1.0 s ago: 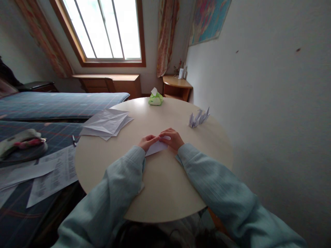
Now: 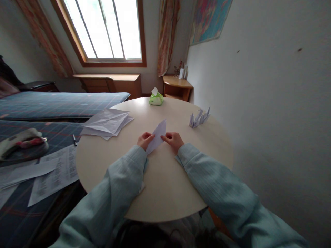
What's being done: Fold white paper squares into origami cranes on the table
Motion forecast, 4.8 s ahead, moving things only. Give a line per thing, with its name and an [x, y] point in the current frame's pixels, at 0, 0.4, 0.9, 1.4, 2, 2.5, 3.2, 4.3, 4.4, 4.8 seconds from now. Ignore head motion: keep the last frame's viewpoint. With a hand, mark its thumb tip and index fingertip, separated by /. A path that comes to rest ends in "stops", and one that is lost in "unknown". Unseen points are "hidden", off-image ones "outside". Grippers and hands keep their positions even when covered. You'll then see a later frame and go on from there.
left hand: [157, 135]/[152, 137] [158, 136]/[153, 138] [158, 136]/[153, 138] [158, 137]/[153, 138] [159, 138]/[152, 138] [160, 137]/[156, 138] [161, 139]/[161, 138] [159, 138]/[158, 133] stops
right hand: [161, 136]/[167, 142] [161, 137]/[166, 141] [160, 137]/[163, 138] [159, 139]/[162, 139] [159, 140]/[158, 139] [159, 138]/[159, 139] [160, 136]/[164, 139] [160, 136]/[165, 125] [160, 136]/[165, 124] [159, 137]/[159, 139]

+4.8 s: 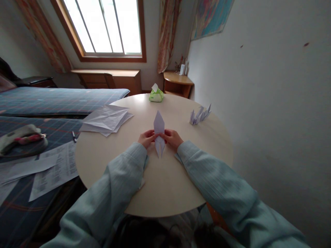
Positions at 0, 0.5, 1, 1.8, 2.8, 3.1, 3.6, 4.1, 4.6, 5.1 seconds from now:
folded white origami paper: [159, 133] [159, 134] [159, 134] [159, 134] [158, 135] [158, 135] [158, 135] [158, 140] stops
right hand: [159, 134]/[160, 136] [159, 134]/[159, 139] [158, 134]/[160, 140] [158, 134]/[160, 140] [158, 134]/[160, 140] [158, 135]/[160, 141] [158, 135]/[160, 141] [158, 140]/[159, 144] stops

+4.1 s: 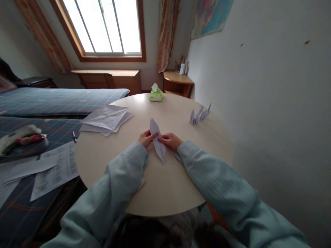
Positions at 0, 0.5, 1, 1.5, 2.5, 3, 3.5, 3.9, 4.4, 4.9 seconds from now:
folded white origami paper: [158, 140] [156, 140] [156, 141] [157, 141] [157, 141] [157, 141] [157, 141] [157, 141] [163, 129] [160, 130]
left hand: [159, 134]/[157, 132] [155, 130]/[156, 130] [156, 131]/[155, 129] [155, 130]/[155, 129] [156, 130]/[155, 130] [155, 129]/[155, 130] [155, 128]/[155, 130] [150, 125]/[151, 127] [160, 132]/[159, 135] [160, 133]/[156, 134]
right hand: [158, 140]/[158, 144] [157, 140]/[156, 144] [157, 140]/[157, 144] [158, 140]/[158, 144] [158, 142]/[159, 145] [159, 142]/[160, 146] [159, 142]/[159, 145] [158, 141]/[159, 144] [163, 127]/[165, 133] [159, 133]/[160, 133]

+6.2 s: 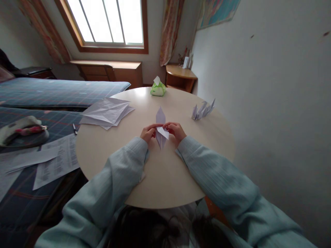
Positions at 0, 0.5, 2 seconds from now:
folded white origami paper: [161, 130] [161, 129] [162, 115]
right hand: [166, 126]/[163, 128] [161, 131]/[160, 123] [162, 125]/[165, 124]

